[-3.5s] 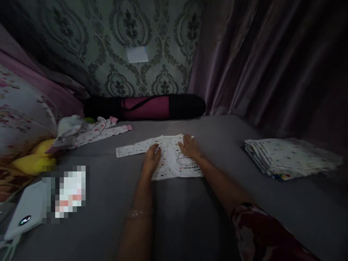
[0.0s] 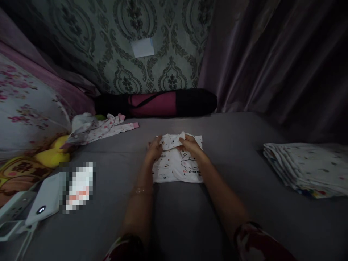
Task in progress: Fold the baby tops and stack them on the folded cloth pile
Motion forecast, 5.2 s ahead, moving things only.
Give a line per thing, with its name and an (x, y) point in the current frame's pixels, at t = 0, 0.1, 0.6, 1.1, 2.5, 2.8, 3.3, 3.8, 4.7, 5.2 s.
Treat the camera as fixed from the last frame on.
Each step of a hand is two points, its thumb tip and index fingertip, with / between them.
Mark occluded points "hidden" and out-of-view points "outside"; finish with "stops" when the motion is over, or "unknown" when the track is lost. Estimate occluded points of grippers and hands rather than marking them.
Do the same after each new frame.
white baby top with cartoon print: (177, 159) (177, 159) (179, 159) (179, 159) (179, 157) (181, 160) (180, 160) (180, 159) (182, 175) (181, 160)
right hand: (180, 139)/(179, 138) (181, 140)/(180, 139) (175, 143)/(174, 135) (175, 144)/(175, 137) (187, 160)/(188, 149) (191, 192)/(185, 177) (210, 185)/(197, 181) (204, 178)/(194, 171) (215, 188)/(199, 185) (204, 154)/(194, 149)

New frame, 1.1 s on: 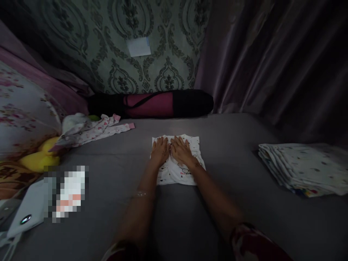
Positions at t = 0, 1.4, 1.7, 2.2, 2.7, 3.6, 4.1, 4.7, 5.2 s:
white baby top with cartoon print: (176, 160) (176, 158) (178, 162) (177, 162) (177, 160) (180, 177) (178, 162) stops
left hand: (169, 144)/(167, 139) (176, 164)/(171, 152) (167, 185)/(166, 170) (151, 182)/(157, 181) (157, 179)/(163, 173) (156, 193)/(161, 185) (159, 155)/(161, 152) (156, 154)/(154, 154) (172, 159)/(171, 151)
right hand: (172, 146)/(172, 138) (184, 161)/(185, 150) (188, 194)/(182, 179) (207, 186)/(195, 182) (201, 180)/(191, 173) (212, 190)/(197, 187) (201, 155)/(191, 150) (202, 154)/(201, 151) (178, 161)/(175, 150)

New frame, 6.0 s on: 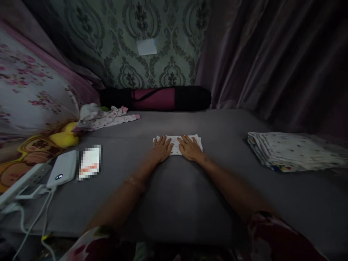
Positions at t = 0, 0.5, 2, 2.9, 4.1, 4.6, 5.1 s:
left hand: (172, 145)/(171, 139) (165, 144)/(163, 138) (155, 143)/(158, 139) (153, 139)/(157, 138) (164, 147)/(165, 142) (164, 147)/(166, 143) (163, 141)/(163, 138)
right hand: (180, 145)/(178, 138) (188, 141)/(190, 135) (169, 146)/(168, 140) (158, 144)/(159, 137) (166, 145)/(166, 138) (188, 143)/(189, 137) (193, 141)/(190, 136)

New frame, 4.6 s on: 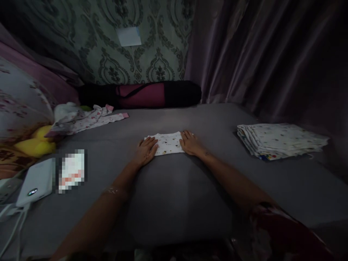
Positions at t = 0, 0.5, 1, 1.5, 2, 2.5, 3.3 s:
left hand: (157, 146)/(158, 141) (155, 139)/(155, 136) (154, 137)/(151, 134) (148, 141)/(154, 138) (154, 150)/(160, 145) (168, 145)/(167, 138) (166, 145)/(164, 138)
right hand: (181, 140)/(182, 133) (186, 137)/(183, 133) (189, 135)/(186, 132) (196, 138)/(188, 137) (188, 147)/(180, 144) (170, 146)/(169, 137) (177, 144)/(177, 135)

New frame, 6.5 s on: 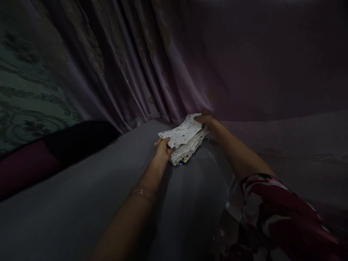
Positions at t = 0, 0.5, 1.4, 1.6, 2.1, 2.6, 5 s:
white baby top with cartoon print: (182, 132) (179, 137) (165, 142) (161, 147) (124, 176) stops
left hand: (171, 139)/(167, 135) (174, 145)/(164, 138) (180, 153)/(177, 144) (154, 168)/(152, 159) (40, 234)/(35, 228) outside unknown
right hand: (195, 119)/(197, 119) (197, 124)/(195, 122) (176, 130)/(182, 126) (175, 130)/(179, 125) unknown

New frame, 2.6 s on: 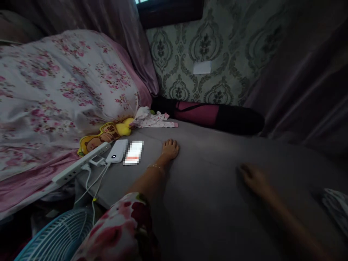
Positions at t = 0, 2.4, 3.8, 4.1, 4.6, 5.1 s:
pink-trimmed patterned baby top: (154, 120) (160, 119) (223, 172) (220, 173) (224, 175) (227, 175)
left hand: (179, 146)/(176, 142) (156, 115)/(156, 112) (215, 151)/(214, 148) (218, 148)/(215, 149) (219, 156)/(222, 152) (241, 155)/(230, 161)

